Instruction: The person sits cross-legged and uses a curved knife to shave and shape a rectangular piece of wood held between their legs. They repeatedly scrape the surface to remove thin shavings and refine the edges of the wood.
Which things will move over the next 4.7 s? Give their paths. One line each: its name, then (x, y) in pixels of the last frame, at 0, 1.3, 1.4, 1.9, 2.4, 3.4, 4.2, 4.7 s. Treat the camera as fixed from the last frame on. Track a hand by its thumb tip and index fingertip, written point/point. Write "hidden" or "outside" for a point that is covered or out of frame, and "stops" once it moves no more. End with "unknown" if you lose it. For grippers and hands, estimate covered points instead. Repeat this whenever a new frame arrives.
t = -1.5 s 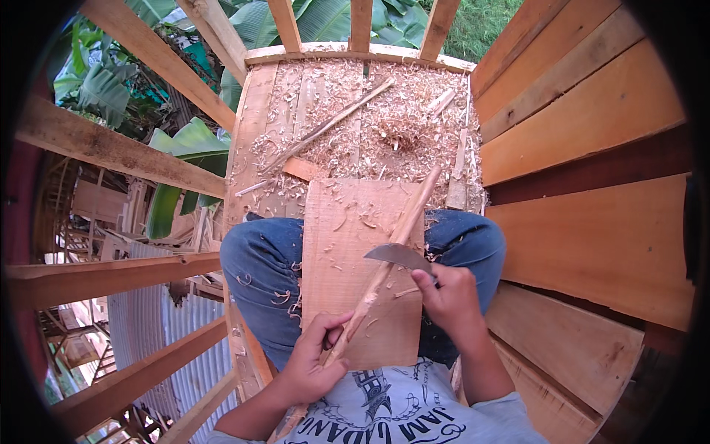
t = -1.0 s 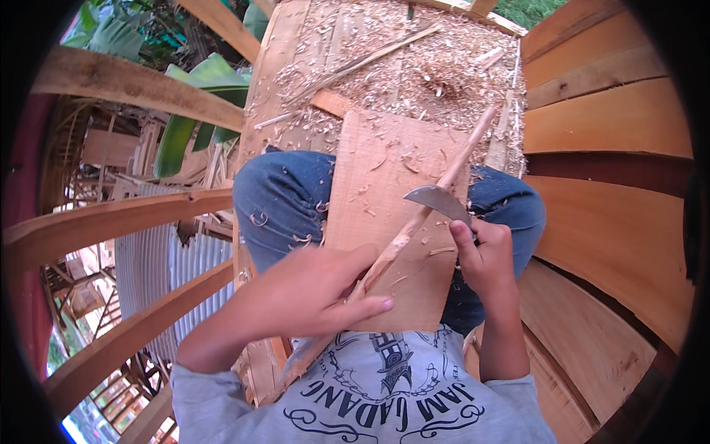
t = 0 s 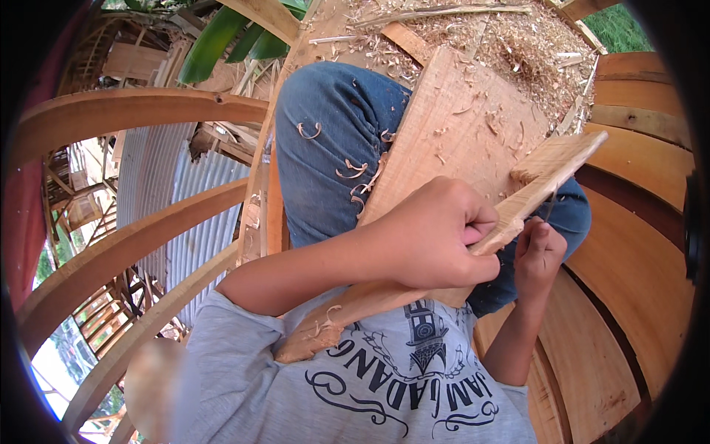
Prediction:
curved steel knife: (549, 211) (551, 177) (547, 177) (494, 211) (527, 183) (548, 166) (496, 197) (514, 205)
long notched wooden workpiece: (497, 235) (491, 234) (491, 234) (480, 239) (484, 230) (475, 223) (474, 232) (481, 241)
left hand: (482, 255)/(444, 233) (475, 277)/(425, 253) (472, 276)/(424, 252) (470, 278)/(421, 254) (468, 277)/(420, 249) (463, 272)/(410, 243) (460, 279)/(411, 248) (468, 281)/(420, 250)
right hand: (544, 220)/(524, 247) (552, 192)/(549, 220) (544, 202)/(539, 227) (519, 212)/(521, 227) (533, 206)/(522, 213) (533, 202)/(519, 221) (508, 215)/(505, 221) (539, 220)/(533, 240)

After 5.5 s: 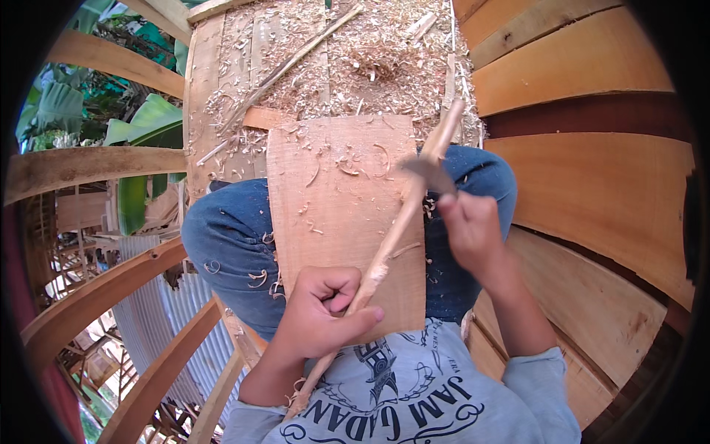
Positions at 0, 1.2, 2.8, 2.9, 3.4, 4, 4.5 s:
curved steel knife: (434, 175) (443, 166) (452, 180) (507, 130) (480, 215) (426, 211) (432, 216)
long notched wooden workpiece: (376, 273) (377, 268) (379, 272) (385, 277) (385, 278) (364, 284) (356, 282)
left hand: (383, 312)/(325, 311) (385, 312)/(326, 309) (387, 317)/(327, 308) (389, 318)/(330, 311) (389, 320)/(330, 314) (372, 323)/(318, 325) (363, 322)/(308, 320)
right hand: (428, 214)/(440, 219) (437, 199)/(448, 208) (443, 206)/(452, 221) (485, 166)/(474, 200) (466, 245)/(479, 251) (421, 233)/(440, 242) (420, 235)/(434, 247)

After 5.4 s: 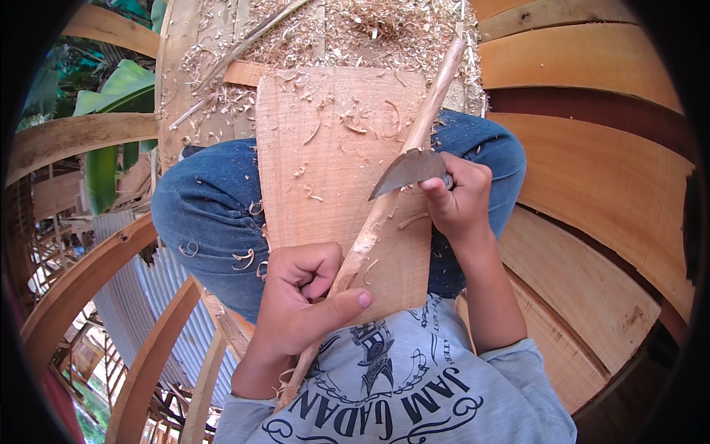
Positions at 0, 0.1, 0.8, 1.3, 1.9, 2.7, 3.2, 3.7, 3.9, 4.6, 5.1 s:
curved steel knife: (416, 166) (417, 163) (383, 227) (415, 181) (424, 141) (427, 116) (411, 160) (409, 168) (434, 118) (386, 183) (407, 135)
long notched wooden workpiece: (363, 244) (363, 242) (364, 246) (370, 256) (362, 249) (357, 244) (363, 257) (365, 248) (361, 246) (350, 239) (346, 239)
left hand: (371, 294)/(304, 297) (370, 292)/(304, 295) (374, 295)/(303, 297) (376, 302)/(306, 298) (372, 299)/(305, 298) (371, 296)/(302, 293) (375, 303)/(307, 297) (375, 298)/(307, 298) (372, 295)/(306, 295) (358, 283)/(308, 291) (359, 289)/(300, 291)
right hand: (406, 184)/(438, 182) (405, 182)/(438, 180) (390, 215)/(406, 199) (416, 192)/(428, 204) (406, 191)/(416, 192) (421, 161)/(422, 184) (418, 194)/(411, 196) (411, 189)/(428, 190) (431, 151)/(432, 168) (386, 202)/(410, 184) (421, 132)/(428, 152)

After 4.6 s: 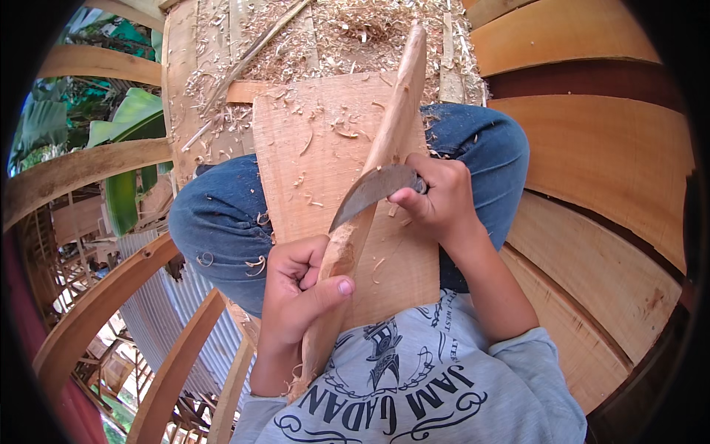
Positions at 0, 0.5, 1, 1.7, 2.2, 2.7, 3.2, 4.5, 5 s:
curved steel knife: (383, 183) (398, 133) (416, 179) (503, 83) (446, 142) (525, 66) (461, 130) (402, 202) (430, 163)
long notched wooden workpiece: (345, 240) (342, 239) (356, 253) (377, 254) (377, 240) (384, 260) (388, 237) (368, 273) (376, 270)
left hand: (354, 280)/(311, 291) (356, 286)/(304, 292) (365, 298)/(303, 300) (387, 302)/(319, 304) (384, 286)/(321, 296) (390, 301)/(326, 306) (397, 284)/(332, 295) (366, 321)/(331, 341) (376, 322)/(333, 336)
right hand: (380, 201)/(409, 181) (408, 130)/(425, 148) (425, 191)/(447, 194) (495, 113)/(505, 150) (440, 157)/(489, 162) (523, 87)/(540, 130) (459, 148)/(505, 152) (433, 220)/(457, 218) (441, 200)/(464, 205)

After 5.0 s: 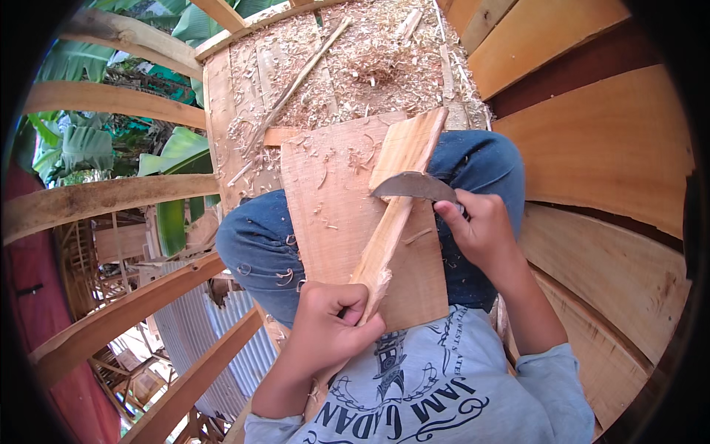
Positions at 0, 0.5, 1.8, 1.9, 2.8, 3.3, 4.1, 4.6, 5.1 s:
curved steel knife: (422, 185) (425, 189) (406, 243) (435, 177) (390, 249) (453, 67) (444, 58) (477, 70) (491, 79)
long notched wooden workpiece: (374, 273) (375, 272) (376, 277) (377, 272) (371, 281) (339, 291) (343, 356) (343, 384) (364, 354)
wide flat wooden board: (359, 220) (359, 220) (359, 220) (359, 220) (359, 220) (370, 225) (382, 211) (382, 253) (403, 257)
left hand: (375, 318)/(336, 325) (379, 318)/(332, 321) (378, 321)/(333, 323) (379, 321)/(334, 323) (371, 322)/(327, 326) (344, 331)/(306, 339) (352, 378)/(317, 387) (352, 401)/(320, 409) (365, 380)/(329, 389)
right hand: (429, 215)/(459, 220) (430, 217)/(460, 217) (430, 216)/(447, 219) (432, 211)/(451, 214) (427, 207)/(440, 217) (437, 100)/(436, 127) (420, 80)/(413, 89) (440, 91)/(434, 107) (474, 102)/(464, 116)

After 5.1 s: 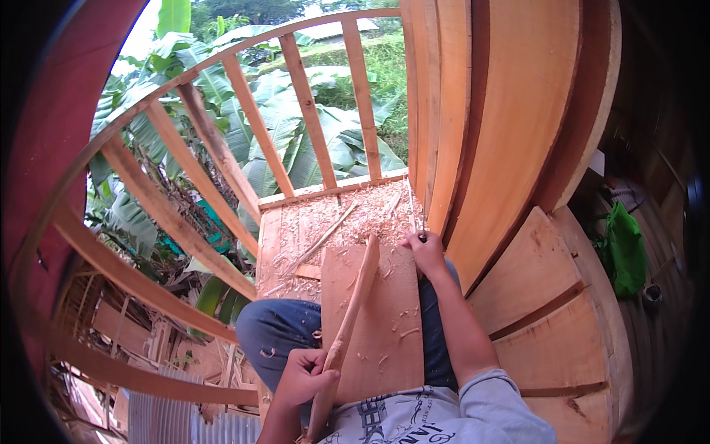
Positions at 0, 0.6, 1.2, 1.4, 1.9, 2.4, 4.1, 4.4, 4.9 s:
curved steel knife: (415, 218) (437, 242) (410, 238) (408, 231) (412, 221) (410, 222) (352, 244) (349, 245) (347, 262)
long notched wooden workpiece: (338, 344) (340, 326) (330, 319) (316, 307) (315, 299) (321, 297) (329, 289) stops
wide flat wooden board: (373, 320) (364, 295) (360, 300) (372, 311) (387, 322) (391, 326) (350, 291) stops
left hand: (338, 374)/(310, 377) (338, 347)/(311, 346) (327, 332)/(306, 333) (310, 325)/(294, 327) (317, 315)/(302, 318) (326, 305)/(306, 310) stops
right hand: (407, 231)/(405, 242) (417, 243)/(416, 253) (400, 244)/(405, 251) (401, 240)/(410, 242) (408, 238)/(409, 241) (408, 242)/(408, 244) (356, 249)/(378, 259) (354, 248)/(378, 256) (353, 260)/(371, 263)

